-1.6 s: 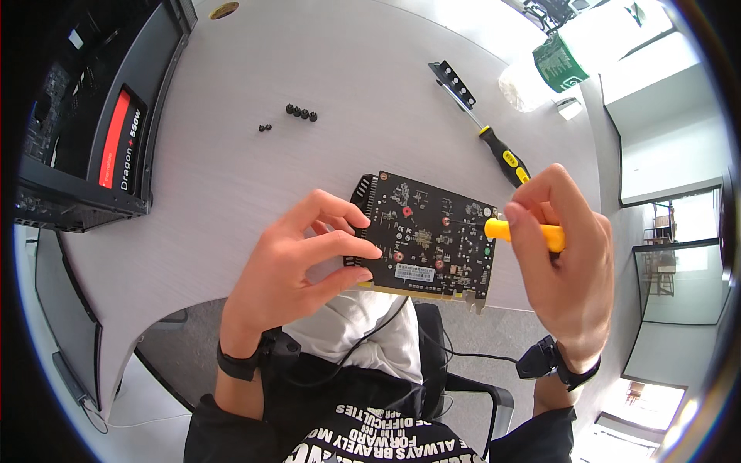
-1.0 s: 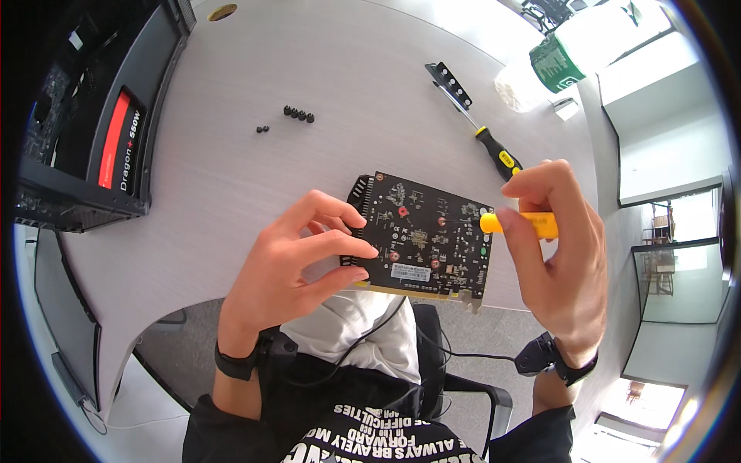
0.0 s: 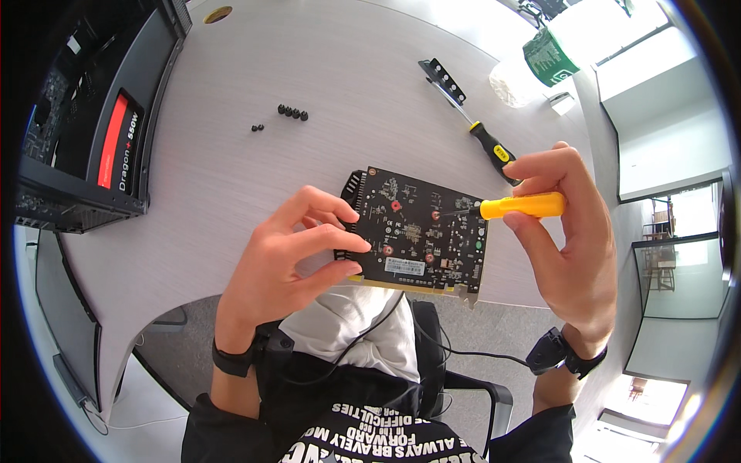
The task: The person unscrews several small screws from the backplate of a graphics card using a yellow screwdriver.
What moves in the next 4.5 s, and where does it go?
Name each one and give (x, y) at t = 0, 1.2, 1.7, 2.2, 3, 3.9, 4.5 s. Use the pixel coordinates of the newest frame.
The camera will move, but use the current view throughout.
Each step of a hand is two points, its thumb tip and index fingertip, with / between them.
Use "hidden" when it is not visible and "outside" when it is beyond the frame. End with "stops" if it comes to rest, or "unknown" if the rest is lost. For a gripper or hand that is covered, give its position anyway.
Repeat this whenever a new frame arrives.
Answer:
small yellow screwdriver: (500, 208) (504, 227) (454, 247) (449, 242) (439, 242) (432, 246) (430, 246)
small silver screw: (435, 215) (434, 214) (369, 238) (320, 227) (302, 195) (311, 193) hidden
left hand: (353, 269)/(363, 249) (350, 268)/(361, 246) (367, 252)/(364, 221) (316, 232)/(316, 225) (289, 193)/(292, 186) (297, 196)/(299, 183) (295, 193)/(293, 191)
right hand: (510, 211)/(511, 182) (523, 234)/(533, 224) (474, 252)/(483, 238) (469, 248)/(478, 234) (457, 245)/(465, 238) (451, 250)/(461, 238) (448, 251)/(459, 239)

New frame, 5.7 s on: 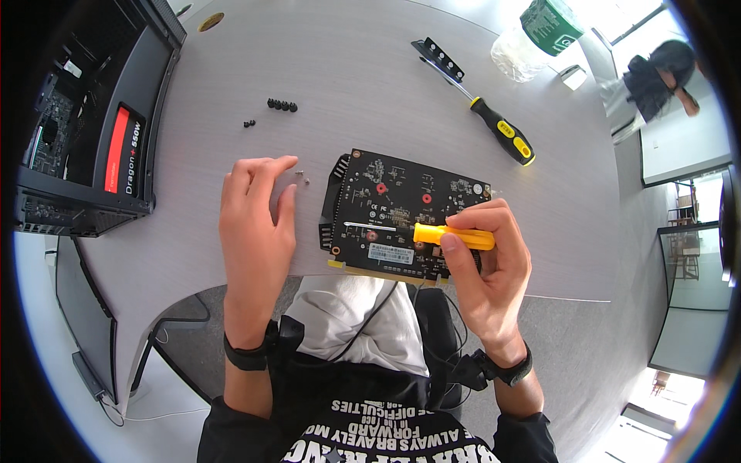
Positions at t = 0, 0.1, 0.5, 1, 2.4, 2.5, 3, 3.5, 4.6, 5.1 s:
small yellow screwdriver: (423, 233) (423, 234) (424, 233) (422, 233) (423, 234) (423, 234) (448, 232) (469, 246) (426, 246) (419, 245)
left hand: (286, 186)/(292, 164) (288, 184)/(292, 165) (289, 180)/(286, 174) (288, 186)/(293, 177) (294, 186)/(301, 174) (295, 186)/(300, 173) (307, 210)/(308, 183) (352, 294)/(351, 213) (357, 291)/(364, 224) (358, 286)/(365, 223)
right hand: (444, 238)/(456, 225) (443, 239)/(456, 226) (444, 239)/(455, 225) (443, 240)/(455, 226) (443, 240)/(453, 226) (443, 240)/(453, 226) (463, 241)/(479, 218) (473, 246)/(498, 222) (416, 252)/(436, 236) (394, 248)/(451, 240)

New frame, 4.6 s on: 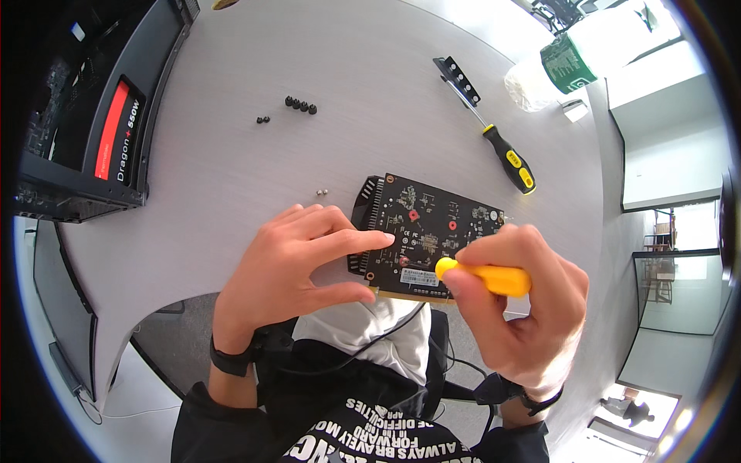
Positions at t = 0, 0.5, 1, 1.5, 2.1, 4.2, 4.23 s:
small yellow screwdriver: (461, 272) (456, 272) (454, 292) (456, 285) (467, 262) (459, 288) (461, 286)
right hand: (449, 277)/(472, 264) (440, 275)/(480, 267) (456, 298)/(476, 278) (430, 300)/(509, 297) (467, 251)/(501, 250) (457, 292)/(466, 278) (460, 296)/(461, 276)

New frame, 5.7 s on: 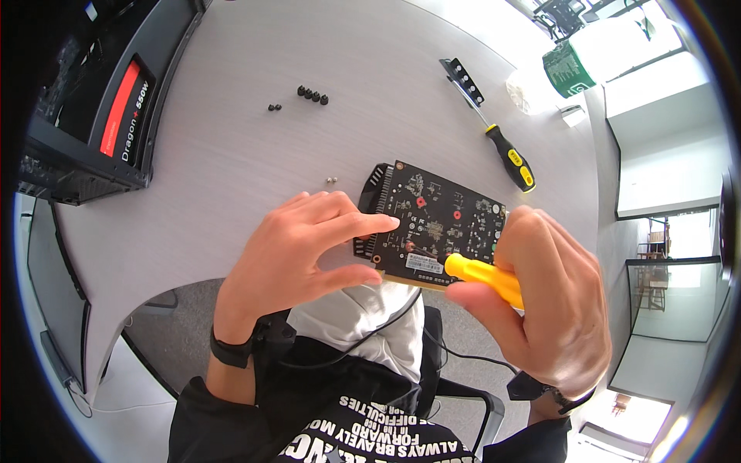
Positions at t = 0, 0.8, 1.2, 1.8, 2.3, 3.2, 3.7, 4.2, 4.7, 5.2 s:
small yellow screwdriver: (468, 269) (467, 267) (463, 271) (465, 266) (474, 257) (469, 277) (478, 262) (476, 257) (474, 272) (479, 257)
right hand: (434, 294)/(512, 282) (448, 280)/(530, 289) (442, 298)/(489, 269) (451, 281)/(499, 277) (489, 253)/(479, 218) (460, 306)/(497, 278) (463, 259)/(532, 276) (443, 287)/(517, 262) (454, 296)/(494, 274) (487, 260)/(497, 247)

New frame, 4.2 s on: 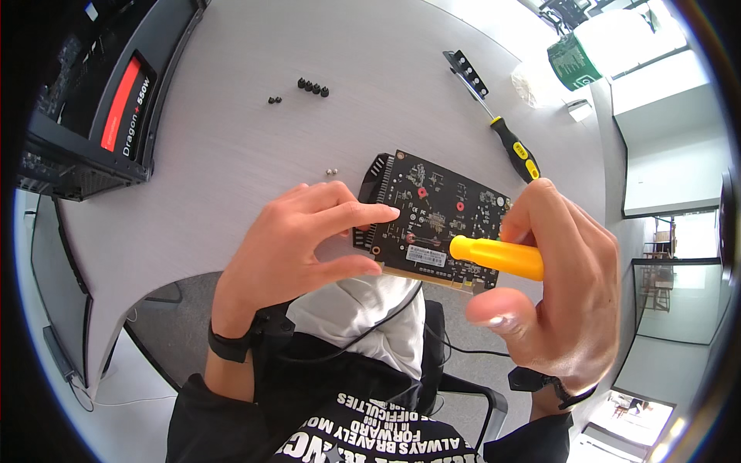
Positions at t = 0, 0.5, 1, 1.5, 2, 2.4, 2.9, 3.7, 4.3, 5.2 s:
small yellow screwdriver: (475, 250) (474, 266) (480, 250) (483, 251) (498, 236) (528, 256) (515, 257) (539, 231) (528, 223) (523, 222)
small silver screw: (410, 237) (411, 236) (411, 237) (412, 238) (418, 211) hidden hidden hidden hidden (309, 174)
left hand: (373, 276)/(390, 215) (374, 272)/(392, 211) (373, 276)/(391, 215) (370, 274)/(388, 213) (370, 277)/(389, 211) (294, 252)/(298, 208) (345, 328)/(327, 323) (341, 298)/(333, 297) (291, 227)/(302, 222) (294, 179)/(293, 171)
right hand: (440, 282)/(519, 256) (452, 291)/(495, 269) (488, 254)/(498, 240) (495, 244)/(510, 205) (518, 246)/(527, 236) (545, 268)/(550, 260) (534, 267)/(537, 259) (553, 241)/(550, 236) (550, 231)/(541, 232) (544, 230)/(534, 231)

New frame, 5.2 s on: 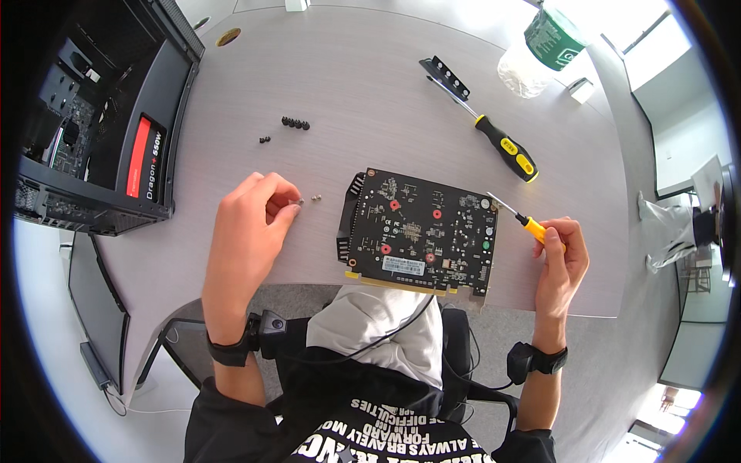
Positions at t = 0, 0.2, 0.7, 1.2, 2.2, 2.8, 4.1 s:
small yellow screwdriver: (527, 222) (526, 223) (525, 222) (524, 222) (532, 222) (515, 270) (487, 274)
left hand: (291, 206)/(289, 199) (294, 204)/(290, 201) (298, 201)/(292, 200) (297, 204)/(291, 198) (292, 212)/(294, 181) (400, 278)/(399, 241) (419, 296)/(404, 262)
right hand: (549, 228)/(540, 230) (548, 228)/(540, 230) (546, 228)/(539, 230) (546, 229)/(539, 230) (554, 226)/(544, 225) (563, 284)/(549, 255) (475, 263)/(497, 267)

